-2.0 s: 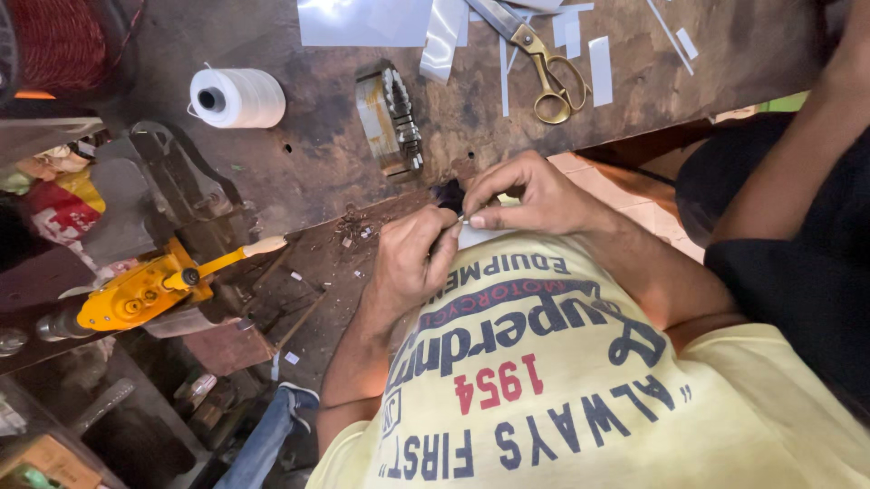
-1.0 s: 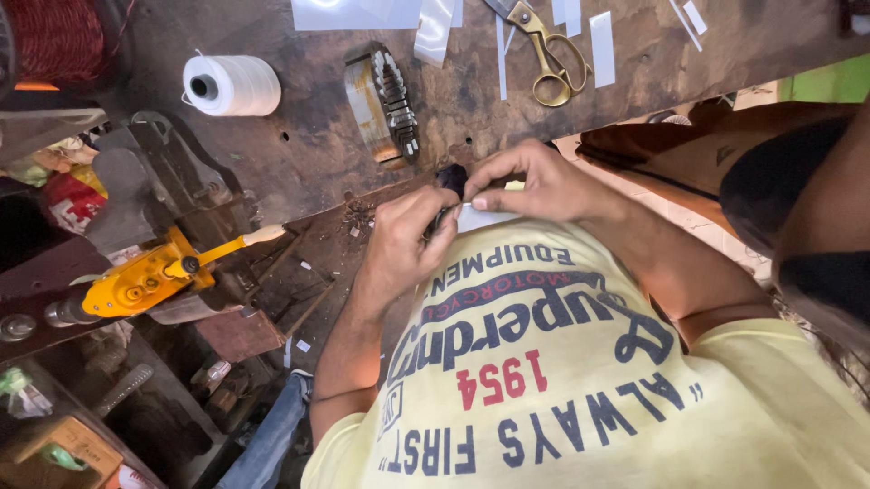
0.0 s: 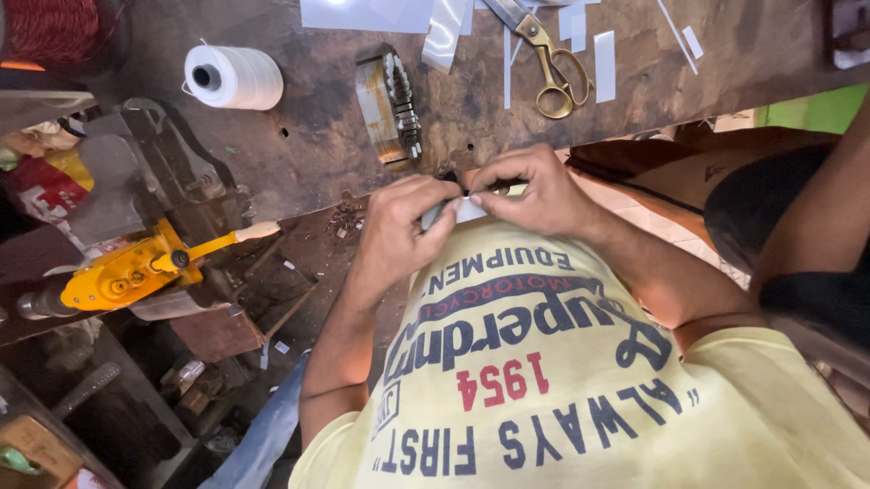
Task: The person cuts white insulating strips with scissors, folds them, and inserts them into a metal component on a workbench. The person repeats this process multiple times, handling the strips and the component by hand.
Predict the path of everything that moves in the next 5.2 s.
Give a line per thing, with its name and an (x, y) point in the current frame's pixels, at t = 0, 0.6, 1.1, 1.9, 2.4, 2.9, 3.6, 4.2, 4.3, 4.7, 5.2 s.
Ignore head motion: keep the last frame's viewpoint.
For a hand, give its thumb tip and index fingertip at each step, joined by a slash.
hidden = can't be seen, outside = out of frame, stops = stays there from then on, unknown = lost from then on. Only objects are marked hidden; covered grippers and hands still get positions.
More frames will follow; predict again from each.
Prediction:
long white insulating strip: (469, 211) (472, 209) (478, 211) (477, 211) (478, 202) (479, 207) (478, 207) (482, 206) (479, 207) (487, 221) (487, 156)
left hand: (451, 203)/(459, 192) (452, 206)/(453, 196) (455, 209)/(456, 199) (454, 211)/(457, 200) (458, 200)/(459, 191) (465, 207)/(463, 195) (464, 209)/(461, 197) (469, 209)/(465, 191) (467, 209)/(465, 190) (476, 219)/(475, 207) (428, 166)/(448, 143)
right hand: (478, 200)/(474, 190) (483, 201)/(479, 192) (488, 202)/(482, 194) (486, 201)/(484, 194) (488, 193)/(484, 186) (492, 198)/(487, 190) (490, 196)/(487, 190) (491, 197)/(491, 189) (491, 201)/(490, 191) (495, 210)/(487, 190) (526, 146)/(525, 126)

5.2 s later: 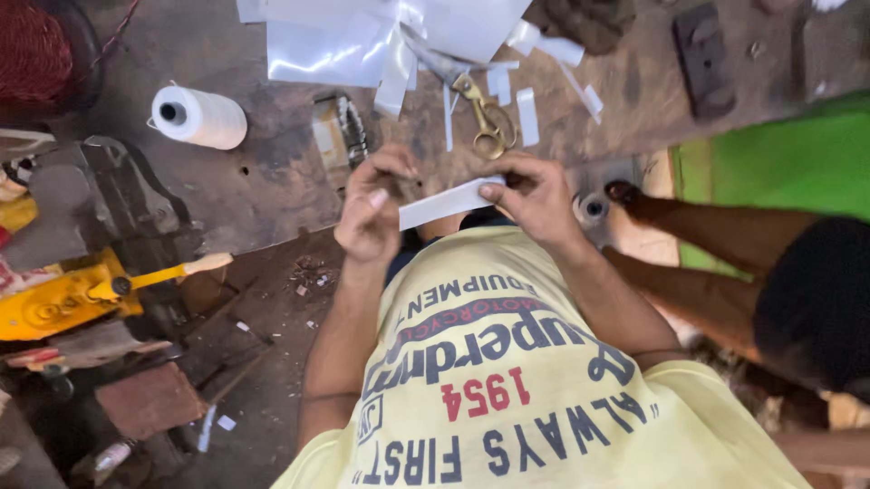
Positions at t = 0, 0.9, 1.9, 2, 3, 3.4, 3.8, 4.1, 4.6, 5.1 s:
gold-handled scissors: (470, 92) (470, 92) (470, 92) (470, 92) (413, 216) (426, 211) (418, 205) (413, 210) (426, 215) (413, 231)
long white insulating strip: (449, 202) (471, 185) (411, 230) (383, 242) (355, 196) (355, 196) (355, 196) (361, 194) (363, 188) (370, 180)
small white insulating piece: hidden hidden hidden hidden (381, 246) (383, 240) (375, 224) (379, 213) (375, 206) (377, 202)
left hand: (400, 204)/(417, 185) (393, 219)/(386, 206) (368, 257)/(365, 259) (343, 263)/(342, 264) (383, 253)/(384, 250) (382, 242)/(384, 244) (376, 233)/(366, 226) (377, 216)/(366, 212) (374, 211)/(363, 207) (375, 210)/(363, 205)
right hand: (482, 193)/(480, 176) (510, 167)/(506, 162) (472, 173)/(471, 163) (482, 153)/(484, 145) (458, 228)/(476, 237) (468, 219)/(487, 222) (466, 218)/(484, 220) (463, 221)/(480, 226) (481, 219)/(497, 233) (470, 236)/(488, 248)

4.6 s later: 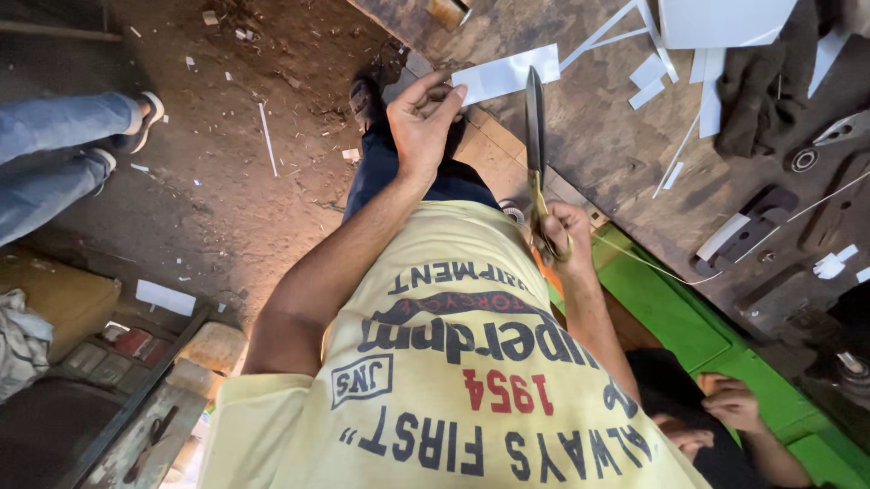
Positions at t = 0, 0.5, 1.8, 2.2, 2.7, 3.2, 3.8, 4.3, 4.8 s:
gold-handled scissors: (536, 177) (511, 179) (539, 165) (525, 171) (535, 177) (523, 179) (512, 166) (517, 162) (545, 159)
long white insulating strip: (504, 75) (515, 74) (515, 65) (495, 83) (496, 78) (506, 72) (523, 66) (541, 56) (541, 56)
small white insulating piece: (466, 86) (474, 86) hidden (461, 100) (471, 91) (475, 88) (479, 86) (483, 75) (476, 67)
left hand: (461, 91)/(453, 71) (466, 92)/(456, 70) (480, 107)/(488, 84) (455, 104)/(448, 90) (466, 97)/(457, 77) (468, 95)/(459, 71) (471, 94)/(462, 72) (475, 76)/(468, 58) (505, 93)/(520, 40)
right hand: (550, 215)/(535, 229) (532, 221)/(515, 231) (532, 205)/(540, 225) (523, 207)/(535, 227) (551, 217)/(541, 233) (542, 224)/(536, 240) (506, 210)/(519, 225) (506, 205)/(520, 221) (534, 198)/(541, 220)

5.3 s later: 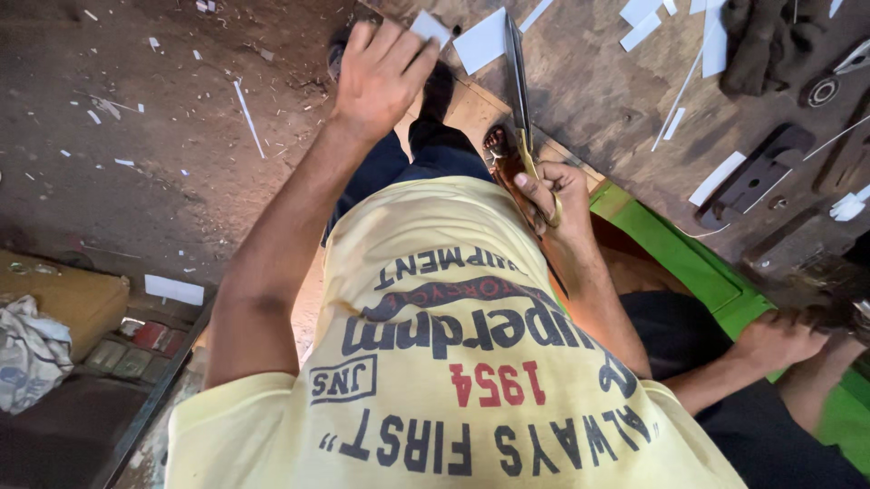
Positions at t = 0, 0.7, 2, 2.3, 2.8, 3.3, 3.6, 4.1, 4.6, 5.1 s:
gold-handled scissors: (523, 136) (507, 152) (523, 158) (508, 172) (497, 146) (498, 150) (524, 140) (650, 103) stops
long white insulating strip: (481, 41) (481, 41) (471, 59) (474, 48) (490, 43) (491, 47) (501, 44) (501, 44) hidden hidden
small white insulating piece: (430, 30) (424, 99) (452, 63) (453, 54) (459, 49) (462, 55) (462, 31) (376, 66) hidden hidden
left hand: (415, 67)/(428, 43) (413, 114)/(426, 97) (447, 71)/(433, 44) (448, 64)/(433, 37) (453, 61)/(438, 31) (457, 62)/(442, 36) (451, 33)/(444, 20) (362, 82)/(367, 65) (319, 235)/(325, 228) (270, 201)/(293, 212)
right hand: (517, 175)/(526, 197) (509, 191)/(524, 213) (534, 206)/(530, 220) (531, 220)/(526, 226) (508, 194)/(501, 199) (485, 192)/(504, 204) (512, 172)/(522, 184) (503, 118)/(518, 63) (514, 231)/(508, 211) (550, 349)/(547, 341)

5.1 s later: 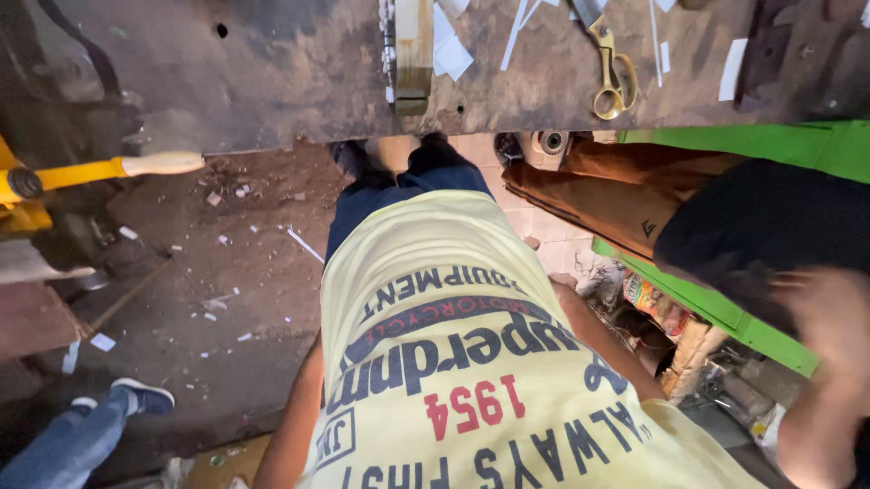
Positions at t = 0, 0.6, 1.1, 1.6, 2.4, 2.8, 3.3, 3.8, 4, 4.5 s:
slotted metal stator ring: (409, 52) (409, 52) (409, 52) (409, 52) (336, 55) (315, 56) (303, 63) (294, 87) (298, 91) (294, 95)
long white insulating strip: hidden hidden hidden (467, 111) (360, 107) (372, 110) (372, 120) (385, 120) (385, 133) hidden
small white insulating piece: hidden hidden hidden outside (253, 44) (255, 38) (252, 49) hidden hidden hidden
left hand: (346, 298)/(367, 298) (366, 307)/(367, 297) (336, 297)/(325, 304) outside (309, 104)/(265, 40) (312, 92)/(265, 33) (306, 102)/(263, 43) (322, 110)/(266, 65) (338, 115)/(278, 68) (347, 123)/(293, 75)
right hand: (656, 292)/(648, 286) (575, 269)/(575, 270) (456, 135)/(442, 92) (482, 150)/(472, 128) (371, 122)/(374, 105) (380, 110)/(385, 107) (382, 110)/(389, 113) (395, 126)/(389, 115) (393, 128)/(388, 119) (391, 124)/(387, 108)

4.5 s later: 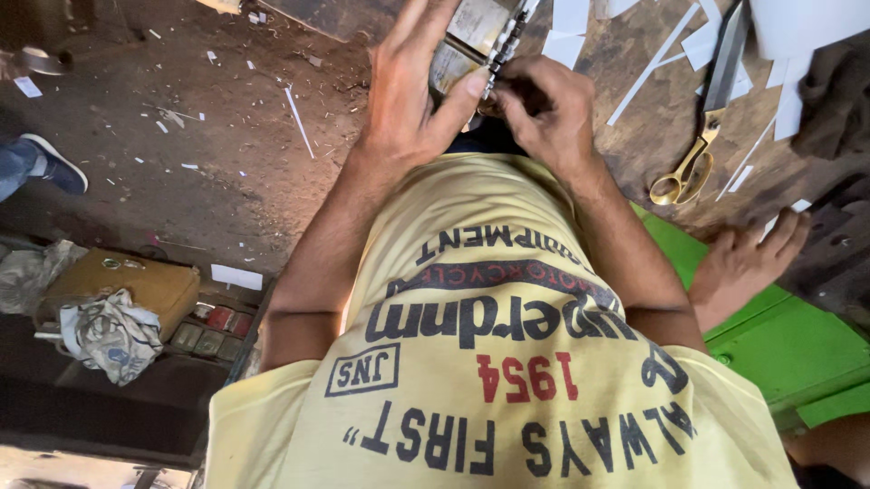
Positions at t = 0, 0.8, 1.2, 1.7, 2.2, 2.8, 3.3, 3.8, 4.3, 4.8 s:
slotted metal stator ring: (481, 43) (522, 35) (539, 37) (635, 35) (551, 33) (495, 53) (471, 57) (477, 58) (485, 42) (484, 38)
small white insulating piece: (563, 49) (562, 52) (516, 59) (494, 31) (507, 63) (506, 62) (496, 69) hidden hidden hidden
small white insulating piece: (571, 15) (571, 15) (571, 15) (571, 15) (571, 15) (571, 15) (571, 15) (571, 15) (523, 108) (494, 59)
left hand: (477, 75)/outside (454, 38)/outside (461, 19)/outside (471, 7)/outside outside outside (477, 13)/outside (481, 21)/outside (475, 9)/outside (485, 14)/outside
right hand: (503, 92)/(511, 74) (575, 71)/(582, 65) (510, 90)/(524, 56) (496, 52)/(505, 45) (516, 69)/(522, 63) (501, 82)/(512, 69) (506, 66)/(526, 39) (541, 38)/(560, 18) (525, 139)/(522, 117) (491, 82)/(503, 60)

